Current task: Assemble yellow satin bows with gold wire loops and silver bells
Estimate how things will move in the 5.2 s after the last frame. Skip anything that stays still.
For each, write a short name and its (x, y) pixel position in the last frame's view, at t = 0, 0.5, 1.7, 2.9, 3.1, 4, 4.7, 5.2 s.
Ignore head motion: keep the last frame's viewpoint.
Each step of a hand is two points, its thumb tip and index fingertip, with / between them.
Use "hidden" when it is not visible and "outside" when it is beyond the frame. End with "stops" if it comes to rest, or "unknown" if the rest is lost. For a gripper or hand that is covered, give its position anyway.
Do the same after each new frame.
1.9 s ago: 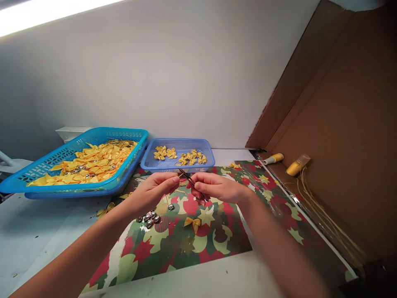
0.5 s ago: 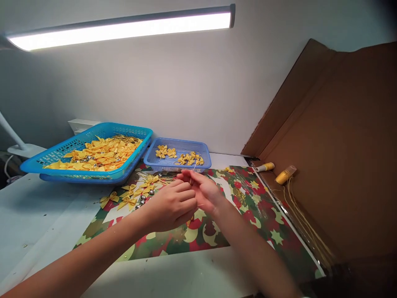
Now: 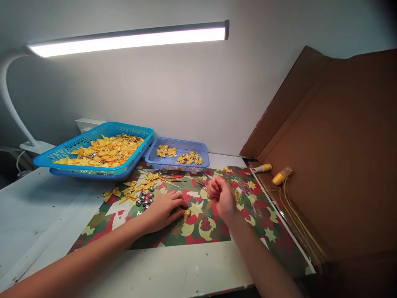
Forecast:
small thread snips: (210, 178) (211, 195) stops
yellow satin bow: (187, 214) (179, 206) (171, 232) (173, 232) (173, 231) (172, 236) (174, 232) (174, 228)
left hand: (184, 209)/(186, 210) (182, 212)/(174, 209) (168, 242)/(173, 217) (168, 242)/(173, 220) (168, 242)/(173, 220) (168, 250)/(173, 228) (170, 243)/(175, 222) (169, 241)/(172, 220)
right hand: (213, 177)/(219, 190) (198, 201)/(195, 190) (172, 239)/(173, 236) (175, 240)/(173, 241) (175, 240)/(173, 241) (171, 245)/(172, 244) (171, 243)/(174, 239) (173, 240)/(174, 239)

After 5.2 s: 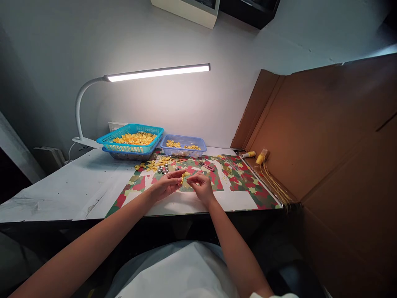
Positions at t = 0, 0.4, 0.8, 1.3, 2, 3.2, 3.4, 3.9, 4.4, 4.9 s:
thin gold wire loop: hidden hidden hidden hidden (188, 175) (190, 177) (194, 176) (198, 177) stops
left hand: (183, 182)/(184, 171) (183, 182)/(185, 172) (184, 183)/(186, 173) (184, 182)/(187, 174) (187, 181)/(187, 173) (189, 187)/(192, 179) (189, 187)/(193, 179) (185, 188)/(192, 180) (183, 183)/(187, 172) (193, 192)/(191, 178)
right hand: (186, 180)/(186, 182) (186, 181)/(187, 182) (186, 181)/(187, 183) (186, 181)/(187, 183) (188, 180)/(186, 178) (186, 182)/(185, 183) (192, 175)/(191, 179) (204, 174)/(202, 174) (200, 175)/(201, 173) (201, 173)/(202, 172)

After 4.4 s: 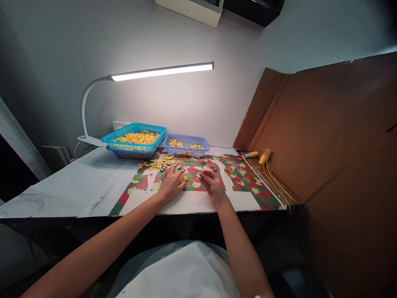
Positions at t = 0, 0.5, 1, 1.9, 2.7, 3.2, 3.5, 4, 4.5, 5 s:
yellow satin bow: (185, 179) (186, 180) (187, 181) (187, 181) (187, 181) (191, 182) (190, 178) (194, 180) stops
silver bell: hidden hidden hidden (193, 171) (193, 179) (195, 184) stops
left hand: (185, 182)/(189, 172) (195, 191)/(193, 177) (180, 168)/(184, 170) (194, 174)/(194, 171) (194, 172)/(193, 176) (191, 184)/(186, 182) (192, 182)/(184, 182) (195, 180)/(188, 180) stops
right hand: (203, 175)/(203, 172) (203, 173)/(204, 171) (196, 175)/(198, 176) (195, 177)/(193, 180) (195, 177)/(193, 176) (202, 171)/(200, 172) (208, 168)/(207, 170) (196, 182)/(199, 177) stops

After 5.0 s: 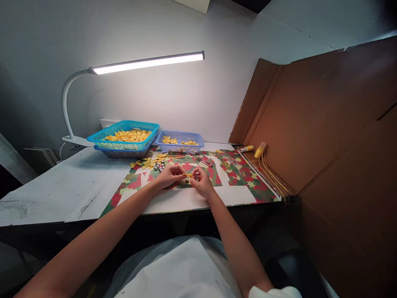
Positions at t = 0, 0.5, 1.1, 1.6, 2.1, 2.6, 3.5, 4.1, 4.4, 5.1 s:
right hand: (191, 180)/(193, 176) (191, 180)/(193, 177) (191, 178)/(194, 178) (190, 176)/(194, 177) (188, 176)/(192, 176) (193, 175)/(195, 182) (193, 177)/(197, 184) (191, 178)/(196, 184) stops

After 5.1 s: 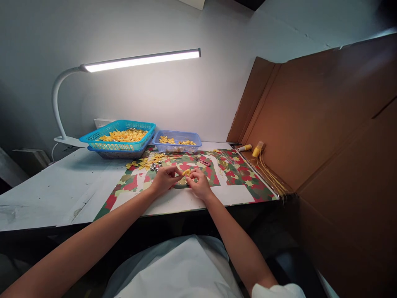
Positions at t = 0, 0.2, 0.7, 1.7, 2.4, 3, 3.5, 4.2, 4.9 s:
thin gold wire loop: hidden hidden hidden hidden hidden (187, 173) (187, 174) (197, 172) hidden
left hand: (185, 175)/(180, 178) (185, 175)/(181, 179) (184, 177)/(184, 181) (185, 179)/(183, 184) (184, 180)/(184, 185) (184, 175)/(184, 180) (186, 175)/(184, 179) (185, 177)/(186, 177) (179, 167)/(178, 166)
right hand: (187, 178)/(192, 183) (187, 178)/(192, 183) (187, 178)/(186, 181) (187, 180)/(185, 184) (190, 177)/(188, 176) (188, 173)/(187, 176) (189, 173)/(188, 175) (209, 162)/(209, 166) (189, 153)/(191, 157)

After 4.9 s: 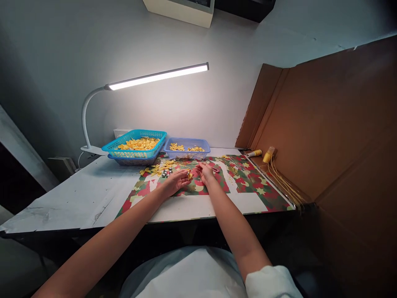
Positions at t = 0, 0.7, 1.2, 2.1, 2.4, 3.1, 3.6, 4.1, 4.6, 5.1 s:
yellow satin bow: (190, 175) (191, 177) (191, 177) (189, 178) (190, 177) (191, 177) (192, 182) (194, 186) hidden hidden
left hand: (189, 173)/(188, 172) (188, 174)/(187, 174) (191, 173)/(189, 175) (191, 177)/(189, 175) (195, 182)/(191, 178) (196, 183)/(194, 180) (195, 186)/(195, 185) (193, 188)/(196, 191) (192, 190)/(194, 193) (195, 191)/(193, 196)

